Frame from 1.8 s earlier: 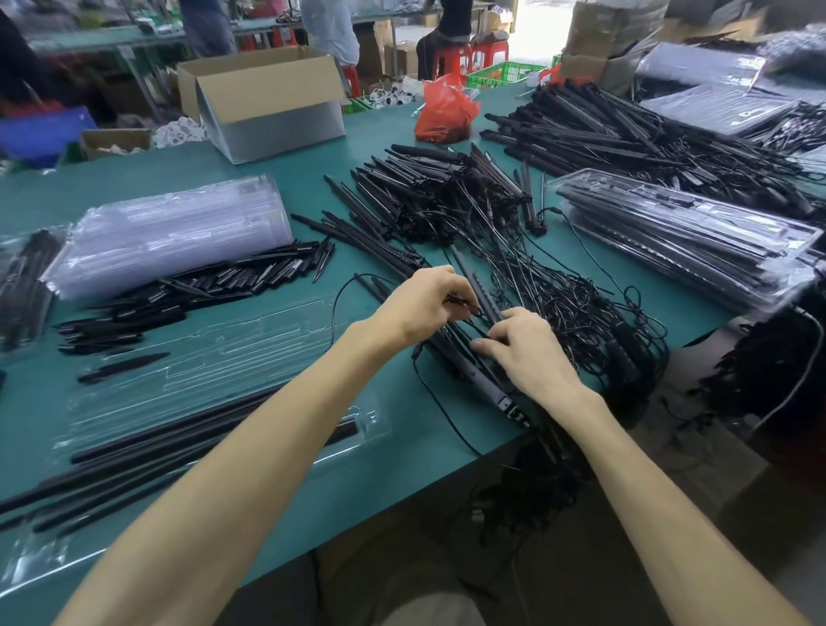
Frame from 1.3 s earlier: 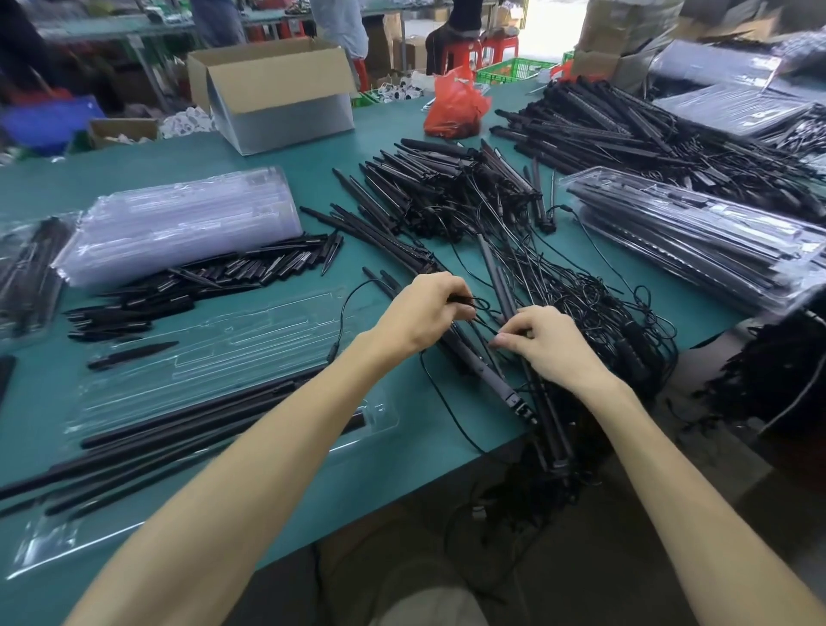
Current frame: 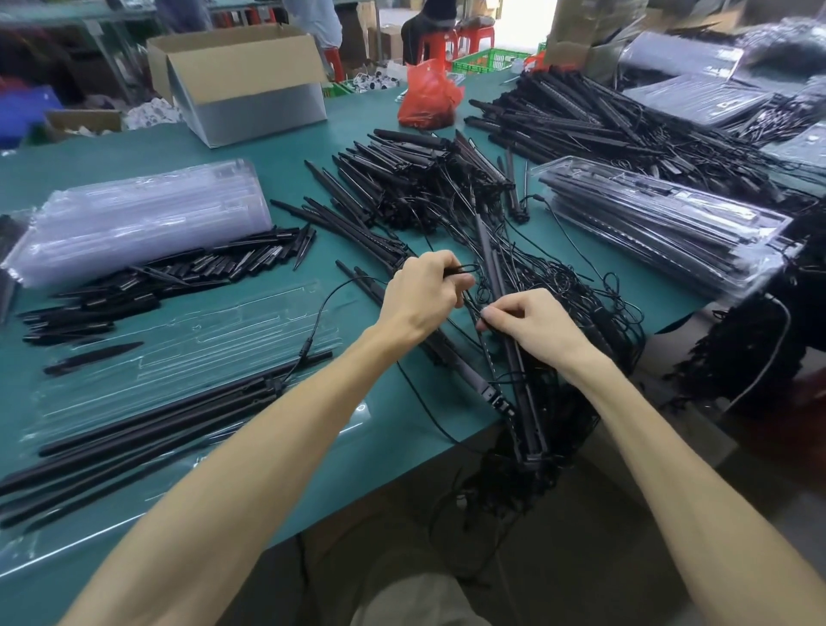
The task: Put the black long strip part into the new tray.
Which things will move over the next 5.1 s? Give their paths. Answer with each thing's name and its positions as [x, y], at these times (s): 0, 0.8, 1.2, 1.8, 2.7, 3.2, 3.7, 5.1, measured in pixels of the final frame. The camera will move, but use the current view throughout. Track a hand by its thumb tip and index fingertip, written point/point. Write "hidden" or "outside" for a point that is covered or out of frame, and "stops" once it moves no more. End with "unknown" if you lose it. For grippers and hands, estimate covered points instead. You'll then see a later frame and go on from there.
black light bar bundle with cable: [142, 449] [142, 449] [142, 449] [142, 449] [118, 459] [117, 420] [254, 207] [351, 224]
black light bar bundle with cable: [512, 348] [476, 328] [487, 337] stops
left hand: [467, 274]/[463, 285] [445, 285]/[433, 292] [437, 284]/[438, 289] [448, 313]/[434, 294] [275, 395]/[247, 375] [250, 369]/[241, 349] [325, 243]/[351, 223] [409, 280]/[399, 253]
right hand: [483, 310]/[478, 325] [454, 288]/[450, 294] [461, 300]/[456, 310] [455, 358]/[469, 352] [445, 332]/[460, 325] [443, 316]/[459, 313] [442, 310]/[456, 313] [445, 309]/[458, 317]

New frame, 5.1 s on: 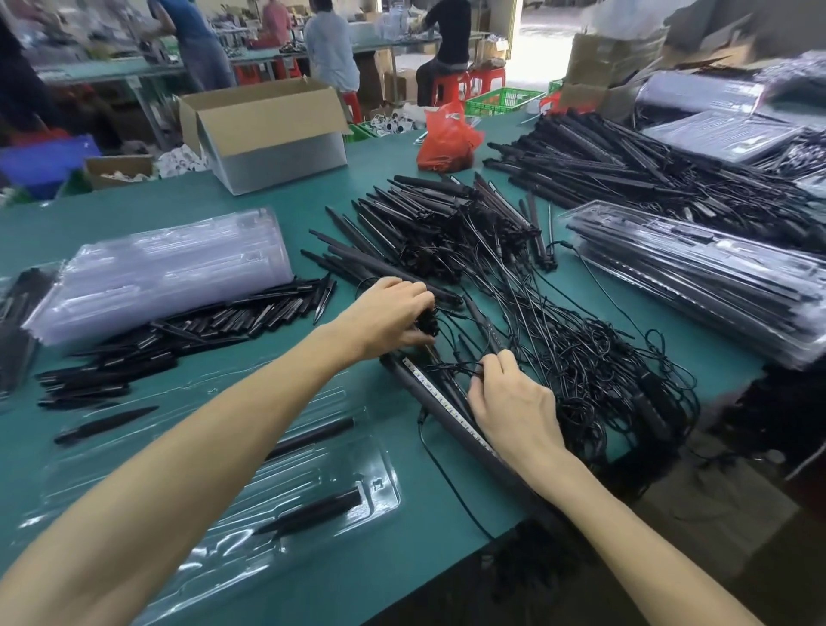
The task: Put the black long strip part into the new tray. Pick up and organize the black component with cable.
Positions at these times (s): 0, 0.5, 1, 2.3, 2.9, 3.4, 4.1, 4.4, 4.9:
black light bar bundle with cable: [374, 287] [366, 282] [361, 280] [355, 302] stops
black light bar bundle with cable: [458, 419] [458, 419] [458, 419] [378, 318] [314, 333] [319, 337] [323, 354] [330, 364] [330, 364]
black cable with inline controller: hidden hidden hidden hidden [382, 365] [357, 361] [372, 411] [446, 361] [530, 362]
left hand: [434, 340]/[423, 310] [411, 285]/[411, 275] [375, 274]/[371, 257] [375, 317]/[427, 362] [329, 323]/[331, 331] [330, 331]/[331, 340] [332, 375]/[308, 371] [438, 347]/[440, 338] [523, 362]/[515, 360]
right hand: [474, 374]/[488, 382] [474, 370]/[484, 349] [463, 376]/[476, 350] [363, 280]/[363, 291] [408, 373]/[408, 360] [368, 360]/[355, 364] [363, 430]/[360, 416] [467, 374]/[463, 353] [555, 378]/[568, 349]

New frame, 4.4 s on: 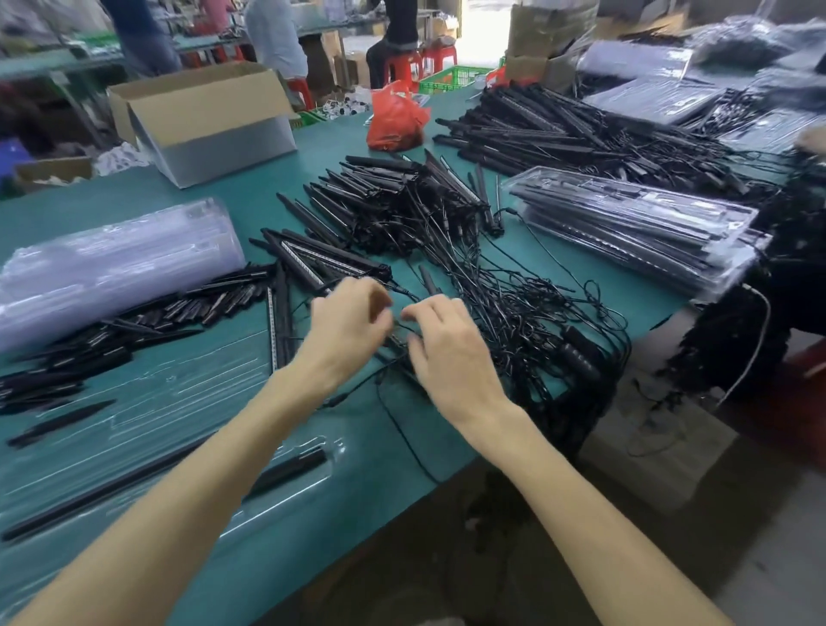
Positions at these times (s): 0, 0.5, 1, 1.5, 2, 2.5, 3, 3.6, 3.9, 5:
black cable with inline controller: [394, 323] [477, 319] [435, 306] [406, 300] [382, 306] [473, 318] [487, 315] [433, 288] [382, 284] [474, 311]
left hand: [385, 310]/[388, 303] [470, 320]/[463, 319] [405, 304]/[415, 304] [388, 300]/[390, 304] [356, 305]/[368, 307] [479, 324]/[466, 296] [492, 305]/[470, 327] [421, 269]/[437, 288] [366, 244]/[378, 272] [449, 298]/[444, 310]
right hand: [413, 332]/[409, 313] [500, 331]/[510, 303] [516, 314]/[511, 280] [525, 314]/[518, 283] [522, 312]/[513, 287] [515, 316]/[510, 293] [514, 318]/[514, 294] [524, 319]/[520, 292] [512, 320]/[511, 285] [510, 304]/[506, 320]

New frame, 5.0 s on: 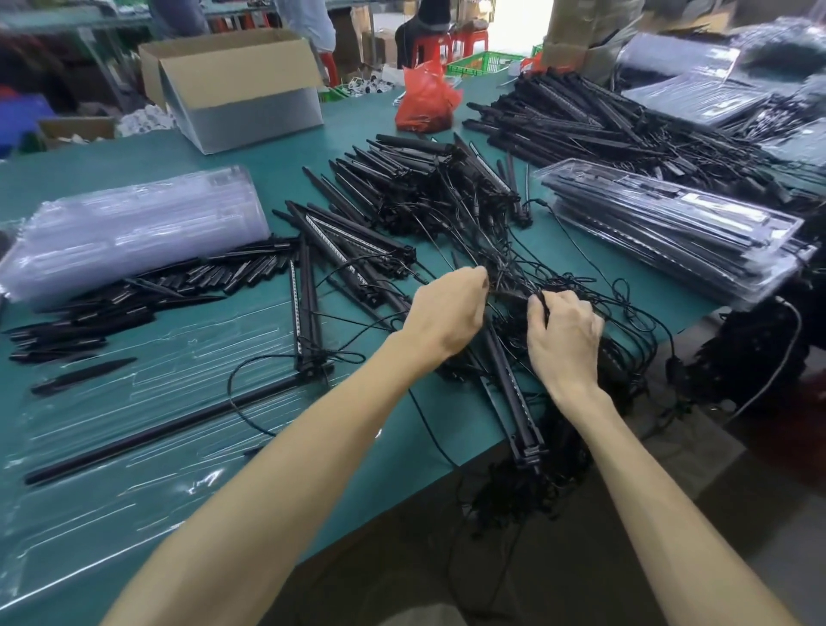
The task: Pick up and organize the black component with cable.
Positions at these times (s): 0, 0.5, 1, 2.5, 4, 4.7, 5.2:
black cable with inline controller: [503, 299] [463, 292] [470, 312] [285, 348] [398, 383] [363, 399] [326, 419]
left hand: [479, 284]/[473, 296] [422, 278]/[427, 295] [471, 317]/[458, 298] [328, 285]/[328, 297] [463, 256]/[476, 272] [438, 227]/[447, 242] [441, 270]/[445, 291]
right hand: [540, 296]/[533, 312] [543, 295]/[538, 314] [541, 298]/[539, 305] [543, 289]/[543, 281] [538, 299]/[531, 297] [581, 291]/[565, 281] [517, 302]/[515, 297]

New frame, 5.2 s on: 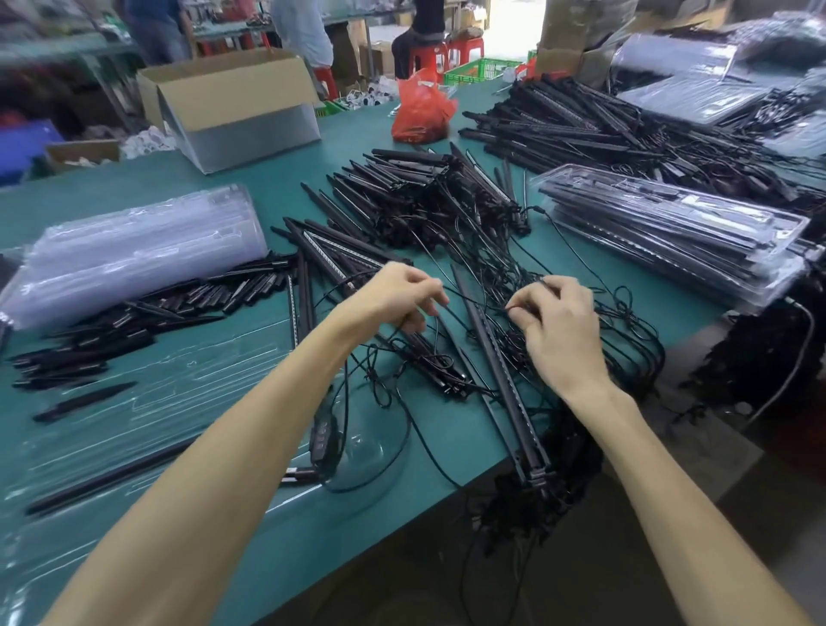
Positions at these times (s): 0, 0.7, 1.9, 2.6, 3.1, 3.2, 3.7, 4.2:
black light bar bundle with cable: [301, 310] [298, 327] [348, 280] [328, 269] [352, 271] stops
black light bar bundle with cable: hidden hidden hidden hidden [400, 150] [400, 150] [412, 152] [420, 159]
black cable with inline controller: [327, 439] [330, 435] [328, 428] hidden hidden hidden [420, 315] [420, 315]
left hand: [438, 284]/[442, 305] [326, 349]/[283, 377] [375, 354]/[345, 351] [370, 260]/[375, 259] [354, 273]/[351, 280] [349, 282]/[350, 283] [357, 305]/[355, 290] [360, 304]/[357, 286]
right hand: [516, 314]/[514, 309] [377, 338]/[385, 327] [451, 312]/[450, 295] [366, 338]/[369, 309] [393, 325]/[396, 325] [382, 322]/[387, 326] [426, 161]/[438, 154] [436, 159]/[448, 156]

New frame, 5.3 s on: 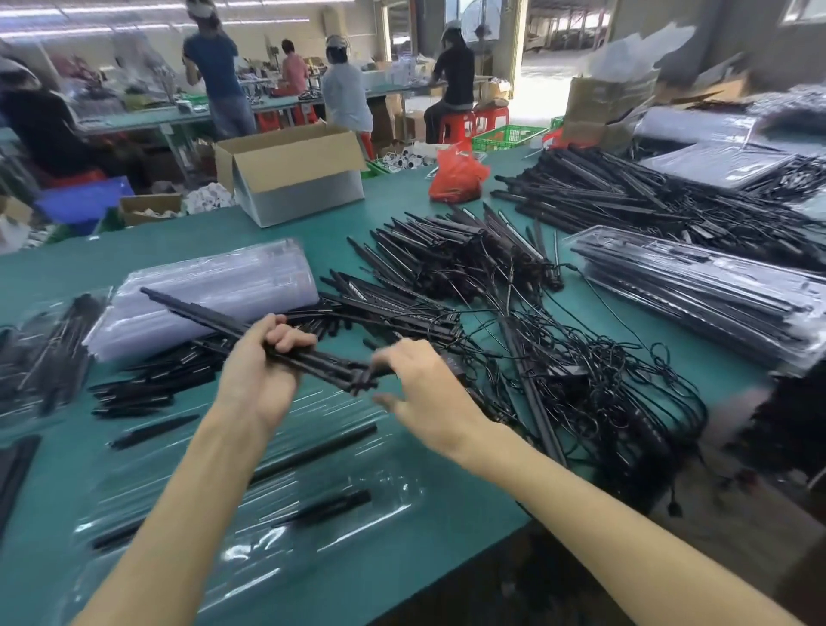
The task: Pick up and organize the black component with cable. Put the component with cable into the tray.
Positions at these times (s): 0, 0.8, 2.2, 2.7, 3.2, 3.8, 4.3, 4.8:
black light bar bundle with cable: [271, 343] [307, 402] [240, 387] [292, 380] [268, 369] [390, 320] [418, 282] [412, 290]
left hand: [278, 317]/[273, 323] [345, 375]/[343, 403] [261, 334]/[264, 351] [310, 360]/[338, 375] [299, 344]/[306, 352] [400, 298]/[413, 307] [384, 322]/[397, 310] [400, 361]/[417, 349]
right hand: [374, 391]/[371, 353] [368, 375]/[354, 359] [409, 384]/[408, 388] [327, 408]/[326, 413] [395, 390]/[395, 392] [409, 368]/[422, 371] [428, 309]/[445, 301] [470, 234]/[480, 218]

